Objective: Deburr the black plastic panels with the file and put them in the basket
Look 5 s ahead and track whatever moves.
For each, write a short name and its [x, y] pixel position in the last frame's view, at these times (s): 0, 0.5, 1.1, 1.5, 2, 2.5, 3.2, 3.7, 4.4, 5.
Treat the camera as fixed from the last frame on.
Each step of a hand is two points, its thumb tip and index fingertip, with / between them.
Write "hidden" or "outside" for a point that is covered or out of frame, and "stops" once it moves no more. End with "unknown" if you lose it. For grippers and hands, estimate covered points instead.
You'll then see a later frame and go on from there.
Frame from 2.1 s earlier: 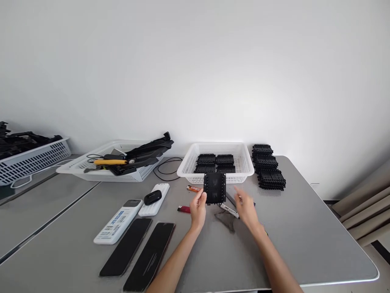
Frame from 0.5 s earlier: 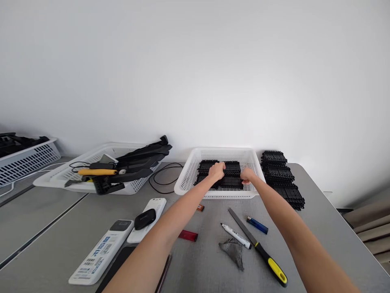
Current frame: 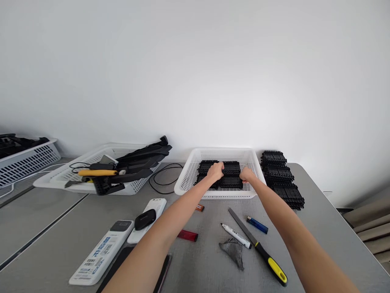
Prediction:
black plastic panel: [289, 194] [289, 194] [290, 193] [279, 208] [249, 215] [238, 190] [241, 186] [240, 186] [240, 184] [246, 190]
blue lighter: [257, 225] [257, 225] [257, 225] [257, 225] [256, 223] [255, 221] [271, 181] [274, 184] [230, 214] [235, 209]
left hand: [222, 176]/[224, 170] [216, 170]/[216, 166] [218, 229]/[218, 224] [245, 234]/[246, 215] [233, 221]/[234, 208] [224, 196]/[222, 184] [224, 191]/[224, 177] [228, 194]/[229, 180] [223, 192]/[225, 182] [226, 197]/[234, 191]
right hand: [241, 179]/[243, 175] [240, 173]/[243, 173] [293, 204]/[280, 196] [272, 226]/[261, 217] [244, 238]/[234, 229] [259, 226]/[256, 224] [261, 179]/[262, 181] [266, 180]/[264, 179] [231, 200]/[231, 217] [236, 202]/[236, 211]

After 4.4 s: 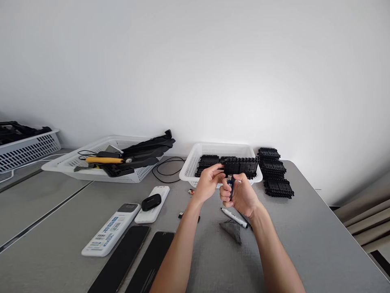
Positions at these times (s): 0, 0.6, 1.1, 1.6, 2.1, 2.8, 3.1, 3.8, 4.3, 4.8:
black plastic panel: [239, 167] [245, 171] [239, 168] [235, 167] [241, 169] [233, 157] [238, 161] [237, 172] [241, 169] [242, 170]
blue lighter: [232, 187] [235, 184] [241, 179] [254, 176] [239, 182] [255, 171] [263, 171] [259, 170] [241, 182] [242, 182]
left hand: [224, 174]/[226, 167] [227, 177]/[234, 173] [226, 174]/[227, 168] [223, 173]/[222, 166] [228, 174]/[229, 169] [224, 168]/[222, 162] [232, 173]/[228, 163] [228, 174]/[226, 166] [231, 176]/[234, 169] [232, 178]/[235, 170]
right hand: [232, 176]/[232, 189] [236, 178]/[236, 187] [244, 174]/[244, 182] [257, 170]/[256, 178] [241, 175]/[241, 183] [243, 167]/[251, 176] [249, 167]/[257, 173] [252, 167]/[254, 173] [240, 175]/[239, 183] [242, 174]/[242, 181]

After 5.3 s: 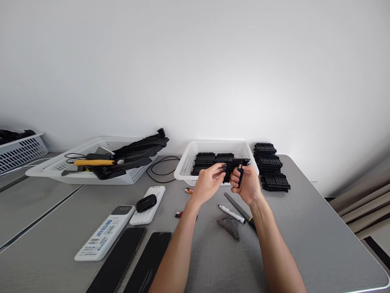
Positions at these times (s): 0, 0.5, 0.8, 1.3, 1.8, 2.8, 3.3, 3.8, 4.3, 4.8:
black plastic panel: [235, 165] [231, 164] [221, 157] [230, 164] [230, 162] [237, 166] [231, 164] [233, 165] [237, 165] [230, 164]
blue lighter: [241, 176] [239, 176] [251, 167] [258, 165] [244, 174] [231, 178] [245, 173] [240, 175] [232, 180] [255, 166]
left hand: [226, 174]/[229, 166] [224, 170]/[224, 164] [218, 166]/[215, 160] [218, 166]/[218, 162] [219, 167]/[218, 163] [222, 169]/[225, 165] [216, 167]/[215, 163] [219, 168]/[218, 163] [222, 168]/[223, 165] [227, 173]/[218, 161]
right hand: [241, 167]/[240, 175] [235, 165]/[236, 174] [236, 165]/[243, 166] [245, 163]/[246, 166] [240, 163]/[237, 175] [232, 172]/[233, 180] [247, 166]/[246, 175] [242, 167]/[242, 176] [232, 166]/[231, 179] [243, 161]/[251, 168]

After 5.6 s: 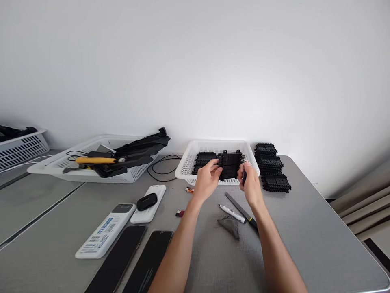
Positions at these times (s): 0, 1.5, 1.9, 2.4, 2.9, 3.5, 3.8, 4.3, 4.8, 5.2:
black plastic panel: [230, 165] [237, 165] [226, 160] [228, 161] [230, 154] [236, 158] [239, 160] [233, 156] [234, 158] [225, 151]
blue lighter: hidden [238, 178] [252, 173] [256, 166] [260, 165] [232, 181] [231, 181] [243, 175] stops
left hand: [222, 168]/[222, 162] [227, 171]/[230, 164] [218, 163]/[217, 160] [209, 159]/[216, 155] [221, 164]/[218, 160] [224, 168]/[221, 163] [225, 169]/[224, 164] [221, 166]/[218, 161] [221, 167]/[219, 162] [215, 163]/[211, 157]

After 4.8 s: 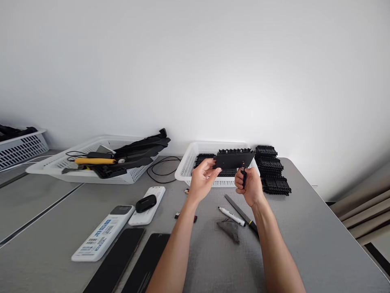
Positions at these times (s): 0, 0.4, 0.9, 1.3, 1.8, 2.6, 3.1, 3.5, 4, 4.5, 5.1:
black plastic panel: [234, 160] [225, 153] [230, 165] [233, 196] [231, 203] [222, 189] [224, 199] [225, 203] stops
blue lighter: [244, 177] [244, 176] [249, 204] [254, 227] stops
metal file with yellow and black handle: [248, 221] [248, 221] [248, 221] [248, 221] [248, 221] [265, 234] [246, 193] [237, 207] [239, 206] [240, 207] [249, 201]
left hand: [221, 169]/[219, 164] [215, 165]/[211, 159] [215, 173]/[212, 168] [215, 197]/[218, 198] [225, 212]/[218, 195] [218, 191]/[213, 185] [219, 196]/[212, 191] [220, 201]/[214, 194] stops
right hand: [243, 169]/[243, 177] [241, 179]/[241, 179] [250, 206]/[251, 202] [249, 196]/[250, 199] [247, 206]/[245, 207] [264, 233]/[259, 226] [246, 191]/[252, 201] [232, 204]/[244, 211] [235, 203]/[246, 210] [235, 203]/[247, 211] [243, 198]/[255, 207]

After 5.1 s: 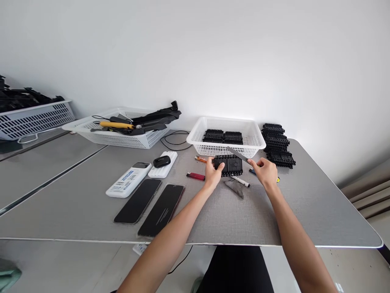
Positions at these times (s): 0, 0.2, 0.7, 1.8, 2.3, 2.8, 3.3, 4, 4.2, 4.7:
metal file with yellow and black handle: [252, 164] [244, 167] [248, 167] [246, 167] [243, 168] [243, 169] [257, 158] [249, 164] [252, 161] [254, 161]
left hand: [224, 163]/[217, 159] [225, 164]/[218, 160] [224, 163]/[218, 159] [223, 164]/[218, 160] [225, 165]/[220, 159] [225, 165]/[220, 160] [228, 166]/[222, 162] [231, 168]/[225, 162] [229, 166]/[224, 161] [223, 158]/[225, 156]
right hand: [247, 160]/[257, 170] [242, 163]/[252, 172] [244, 162]/[254, 172] [243, 163]/[253, 173] [240, 164]/[251, 173] [240, 164]/[250, 173] [246, 160]/[253, 161] [242, 163]/[247, 161] [245, 162]/[246, 162] [244, 163]/[248, 165]

